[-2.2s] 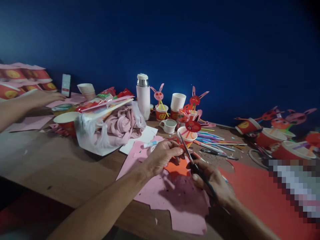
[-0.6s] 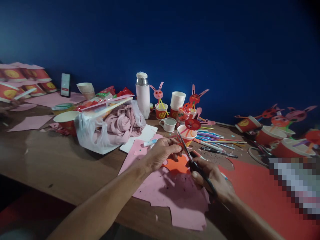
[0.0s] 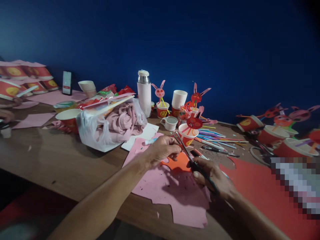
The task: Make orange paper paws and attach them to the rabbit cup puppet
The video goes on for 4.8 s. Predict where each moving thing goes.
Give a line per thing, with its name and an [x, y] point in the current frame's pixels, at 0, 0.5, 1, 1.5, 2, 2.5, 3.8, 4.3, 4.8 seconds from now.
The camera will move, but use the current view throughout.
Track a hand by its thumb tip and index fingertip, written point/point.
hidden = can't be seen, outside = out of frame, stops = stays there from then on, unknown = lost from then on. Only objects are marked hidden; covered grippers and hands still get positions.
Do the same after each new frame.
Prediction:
black-handled scissors: [194, 165] [193, 164] [195, 161] [194, 163] [194, 163] [195, 163] [197, 162] [199, 159] [206, 159]
small orange paper paw: [181, 146] [180, 146] [182, 143] [181, 145] [181, 146] [180, 146] [172, 133] [175, 136] [180, 141]
left hand: [181, 150]/[181, 151] [181, 150]/[181, 150] [183, 146]/[182, 148] [180, 149]/[180, 150] [179, 150]/[181, 150] [180, 150]/[181, 150] [172, 134]/[171, 136] [174, 135]/[173, 138] [181, 141]/[177, 142]
right hand: [192, 172]/[190, 171] [191, 174]/[190, 171] [194, 168]/[191, 168] [191, 170]/[189, 171] [192, 172]/[191, 171] [193, 170]/[192, 171] [191, 168]/[188, 161] [197, 164]/[193, 155] [214, 166]/[205, 154]

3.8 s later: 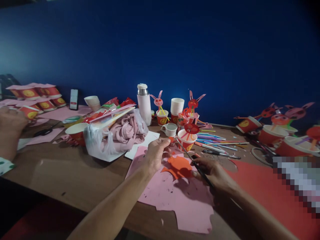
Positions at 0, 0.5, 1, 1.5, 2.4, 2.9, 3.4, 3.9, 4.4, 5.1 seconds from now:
black-handled scissors: [198, 167] [199, 163] [207, 163] [207, 170] [207, 177] stops
small orange paper paw: [171, 139] [174, 142] [179, 146] [177, 147] [153, 187] [168, 174] [180, 165] [190, 157] [187, 153] [190, 160]
left hand: [171, 140]/[170, 142] [173, 141]/[172, 144] [180, 147]/[176, 148] [176, 147]/[176, 152] [150, 200]/[155, 206] unknown
right hand: [191, 173]/[189, 166] [198, 168]/[193, 160] [215, 169]/[205, 158] [220, 177]/[207, 165] [217, 181]/[211, 178] [217, 179]/[210, 175] [215, 179]/[213, 180] [216, 179]/[214, 180] [215, 178]/[213, 180] [215, 175]/[216, 178]

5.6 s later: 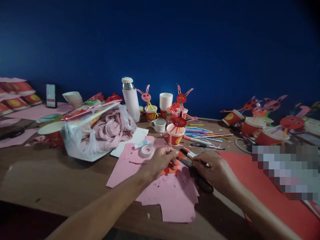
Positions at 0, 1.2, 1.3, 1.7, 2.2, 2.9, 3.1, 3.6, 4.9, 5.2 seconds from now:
jagged orange paper sheet: [171, 168] [171, 168] [171, 168] [171, 168] [171, 168] [171, 168] [171, 168] [169, 165] [173, 169] [177, 173]
small orange paper paw: [181, 155] hidden hidden hidden hidden [204, 153] stops
left hand: [180, 151]/[180, 157] [172, 142]/[173, 147] [171, 141]/[171, 146] [161, 137]/[161, 143] [155, 151]/[156, 159] [162, 161]/[162, 155] [162, 162]/[162, 156] [163, 162]/[164, 161] [167, 166]/[162, 161] [162, 159]/[161, 158]
right hand: [195, 160]/[192, 164] [208, 152]/[211, 158] [208, 151]/[211, 157] [201, 152]/[199, 155] [197, 162]/[195, 162] [210, 180]/[205, 172] [204, 182]/[197, 168] [211, 181]/[201, 171] [210, 184]/[201, 177] [211, 184]/[199, 174]

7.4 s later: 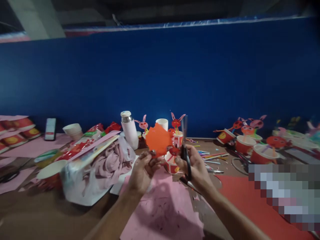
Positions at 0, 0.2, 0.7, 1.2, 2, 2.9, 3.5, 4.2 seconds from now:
black-handled scissors: [184, 148] [189, 147] [185, 153] [168, 175] [163, 183] [165, 184] stops
jagged orange paper sheet: [158, 140] [165, 143] [166, 153] [141, 152] [150, 156] [152, 158] stops
left hand: [152, 155]/[149, 155] [157, 158]/[153, 158] [158, 167]/[161, 163] [148, 162]/[147, 165] [154, 169]/[154, 169] [155, 171]/[156, 172] stops
right hand: [175, 160]/[177, 150] [177, 155]/[181, 147] [171, 163]/[177, 155] [166, 189]/[166, 175] [163, 194]/[162, 188] [162, 194]/[164, 188] stops

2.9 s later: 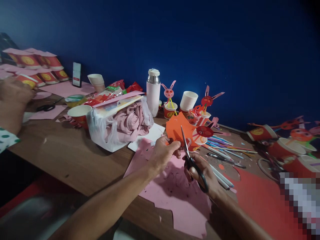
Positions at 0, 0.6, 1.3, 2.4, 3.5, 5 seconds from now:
black-handled scissors: [190, 159] [190, 160] [190, 160] [191, 160] [193, 160] [196, 161]
jagged orange paper sheet: [179, 130] [180, 131] [180, 131] [182, 132] [184, 134] [185, 135]
right hand: [188, 168]/[185, 162] [189, 169]/[187, 163] [189, 169]/[188, 163] [192, 170]/[188, 163] [193, 171]/[190, 163] [195, 172]/[194, 164]

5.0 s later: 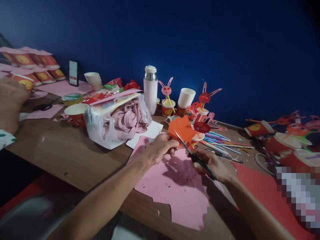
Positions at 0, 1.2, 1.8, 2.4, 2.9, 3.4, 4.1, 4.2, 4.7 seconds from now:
jagged orange paper sheet: [182, 131] [184, 130] [185, 131] [186, 132] [187, 133] [188, 134] [188, 135] [188, 135] [188, 138]
right hand: [192, 167]/[191, 160] [193, 167]/[188, 160] [194, 168]/[188, 160] [194, 167]/[190, 160] [198, 167]/[192, 161] [199, 168]/[195, 161] [200, 168]/[195, 164] stops

